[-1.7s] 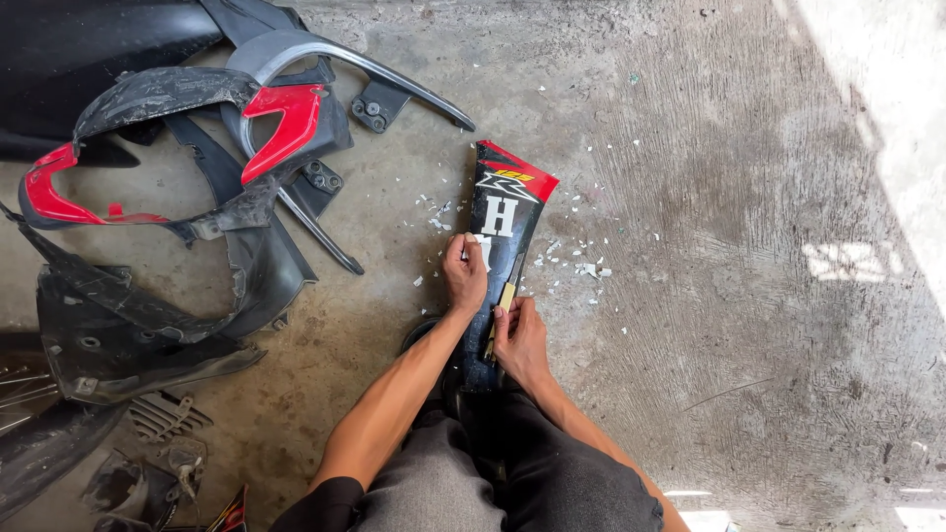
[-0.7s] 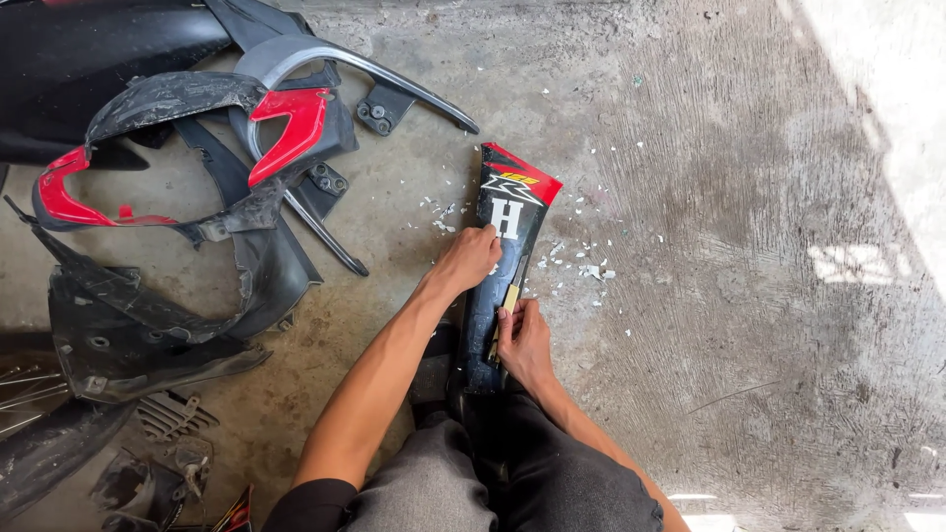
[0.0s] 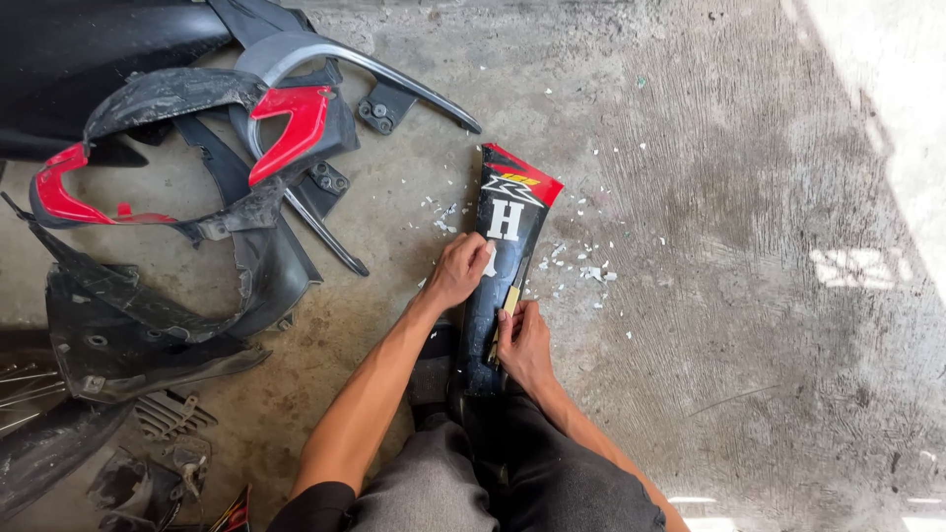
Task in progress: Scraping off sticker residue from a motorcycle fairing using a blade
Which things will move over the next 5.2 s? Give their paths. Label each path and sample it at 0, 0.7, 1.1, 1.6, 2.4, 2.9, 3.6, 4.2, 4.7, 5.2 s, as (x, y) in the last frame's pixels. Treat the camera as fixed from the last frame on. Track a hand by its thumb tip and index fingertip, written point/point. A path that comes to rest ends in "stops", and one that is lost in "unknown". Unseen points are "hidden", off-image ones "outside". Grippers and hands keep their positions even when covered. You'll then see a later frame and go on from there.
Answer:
cream-handled cutter blade: (510, 303) (511, 302) (508, 303) (509, 306) (509, 307) (511, 307) (510, 308) (511, 310) (523, 287) (512, 218)
left hand: (489, 247)/(480, 259) (497, 248)/(493, 250) (493, 238)/(496, 244) (490, 253)/(488, 258) (445, 286)/(412, 245) (491, 256)/(484, 260) (494, 251)/(487, 261) (494, 260)/(486, 270) (490, 265)/(485, 257) (500, 264)/(497, 257)
right hand: (500, 311)/(510, 316) (501, 311)/(510, 315) (498, 312)/(508, 316) (498, 314)/(508, 318) (499, 316)/(510, 319) (500, 317)/(511, 321) (498, 319)/(508, 323) (498, 321)/(509, 326) (514, 297)/(523, 297) (516, 242)/(521, 215)

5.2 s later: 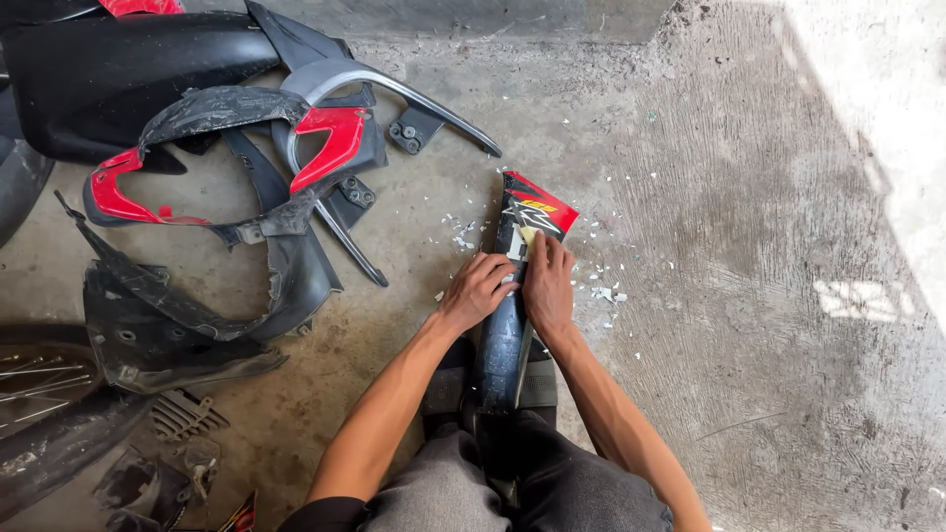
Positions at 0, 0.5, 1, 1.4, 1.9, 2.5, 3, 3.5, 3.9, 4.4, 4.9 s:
cream-handled cutter blade: (528, 235) (513, 237) (514, 239) (516, 235) (510, 234) stops
left hand: (515, 279)/(513, 272) (521, 271)/(513, 278) (518, 272)/(513, 280) (519, 274)/(512, 276) (518, 269)/(515, 274) (502, 265)/(511, 274) (496, 272)/(507, 284) (497, 277)/(503, 288) (507, 284)/(503, 290) (507, 270)/(509, 277) (504, 272)/(508, 282)
right hand: (530, 259)/(537, 233) (535, 269)/(531, 236) (530, 263)/(530, 235) (519, 261)/(532, 232) (518, 257)/(520, 223) (511, 259)/(518, 224) stops

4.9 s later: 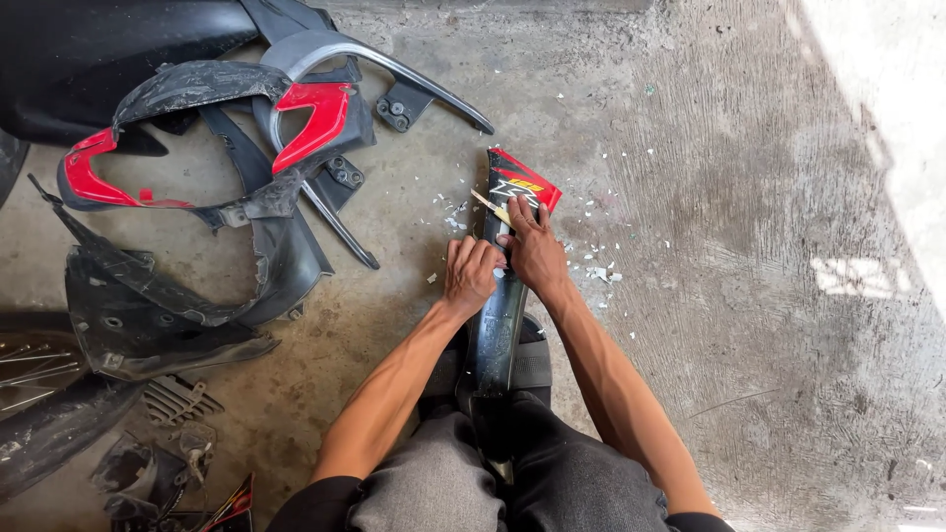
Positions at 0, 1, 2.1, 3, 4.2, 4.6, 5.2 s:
cream-handled cutter blade: (498, 211) (499, 216) (500, 216) (499, 216) (498, 219) (581, 233) (555, 284)
left hand: (495, 252)/(499, 262) (494, 262)/(498, 276) (501, 264)/(497, 278) (499, 263)/(498, 273) (426, 253)/(425, 272) (492, 295)/(468, 278) (503, 295)/(494, 277)
right hand: (500, 236)/(511, 200) (499, 241)/(511, 201) (499, 242)/(510, 201) (498, 242)/(511, 201) (494, 241)/(504, 209) (561, 244)/(560, 252) (557, 290)/(544, 283)

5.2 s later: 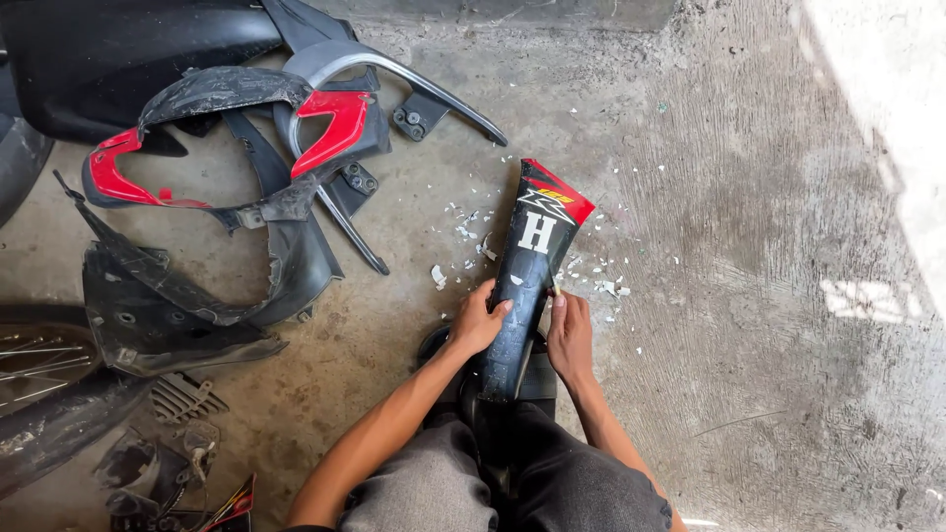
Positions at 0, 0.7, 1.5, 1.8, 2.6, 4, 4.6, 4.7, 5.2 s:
cream-handled cutter blade: (557, 293) (540, 299) (537, 298) (537, 296) (538, 291) (539, 288) (556, 276) (566, 281) (550, 305)
left hand: (506, 303)/(497, 285) (535, 287)/(507, 260) (533, 285)/(510, 271) (532, 286)/(507, 271) (534, 287)/(512, 271) (533, 281)/(512, 274) (519, 295)/(502, 254) (519, 292)/(517, 271) (510, 279)/(509, 282)
right hand: (559, 298)/(547, 292) (546, 308)/(540, 300) (541, 306)/(536, 297) (543, 304)/(536, 297) (544, 299)/(539, 292) (545, 295)/(544, 293) (562, 281)/(549, 283) (566, 284)/(558, 283) (536, 303)/(544, 292)

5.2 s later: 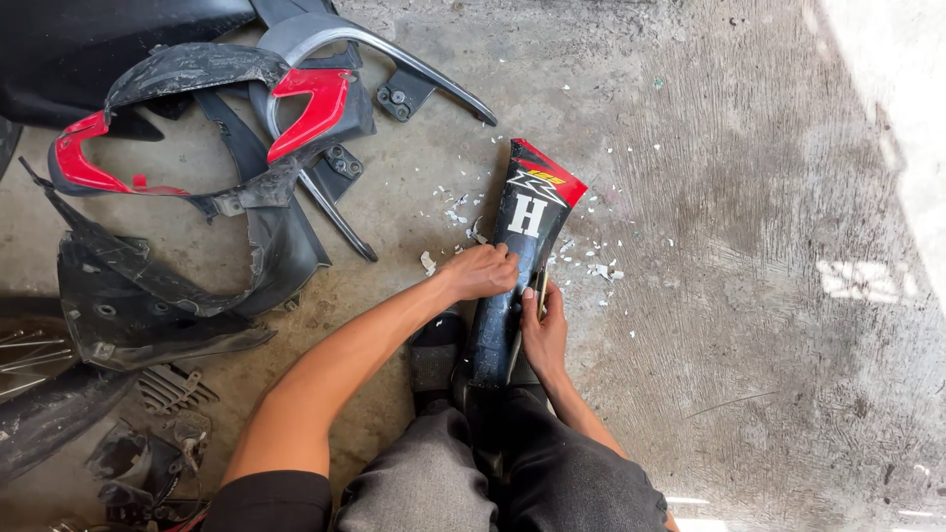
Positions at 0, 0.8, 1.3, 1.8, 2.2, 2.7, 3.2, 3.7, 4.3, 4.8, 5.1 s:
cream-handled cutter blade: (542, 293) (541, 293) (540, 292) (531, 285) (528, 280) (523, 283) (521, 280) (521, 283) (522, 287) (543, 296) (544, 297)
left hand: (502, 266)/(501, 269) (502, 272)/(499, 267) (506, 263)/(495, 267) (512, 281)/(480, 234) (528, 276)/(507, 253) (526, 273)/(509, 256) (523, 269)/(510, 256) (519, 270)/(510, 260) (522, 286)/(501, 252) (509, 261)/(494, 262) (517, 259)/(510, 264)
right hand: (528, 292)/(536, 280) (528, 292)/(536, 281) (528, 291)/(535, 279) (532, 291)/(528, 277) (535, 286)/(529, 279) (529, 292)/(525, 286) (523, 293)/(521, 287) (520, 295)/(520, 292) (526, 298)/(523, 294) (524, 294)/(541, 289) (520, 293)/(540, 288)

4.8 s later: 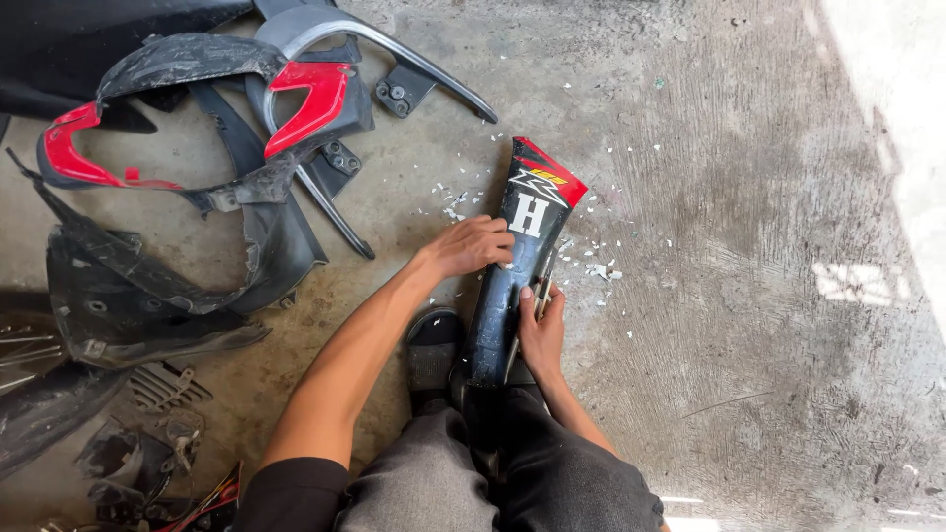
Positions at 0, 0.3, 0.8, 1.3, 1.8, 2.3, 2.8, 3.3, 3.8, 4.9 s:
cream-handled cutter blade: (542, 296) (544, 297) (544, 293) (478, 311) (480, 309) (482, 311) (480, 312) (481, 311) (480, 309) (483, 290)
left hand: (509, 259)/(495, 260) (518, 257)/(511, 263) (499, 228)/(502, 222) (468, 268)/(473, 275) (470, 281)/(482, 289) (472, 283)/(482, 291) (471, 285)/(481, 290) (472, 287)/(483, 291) (475, 288)/(486, 293) (482, 291)/(492, 303)
right hand: (524, 293)/(541, 288) (521, 292)/(540, 287) (541, 298)/(540, 285) (507, 268)/(512, 262) (507, 267)/(513, 265) (509, 266)/(516, 266) (510, 269)/(512, 268) (506, 259)/(512, 264) (516, 262)/(515, 268) (575, 258)/(576, 261)

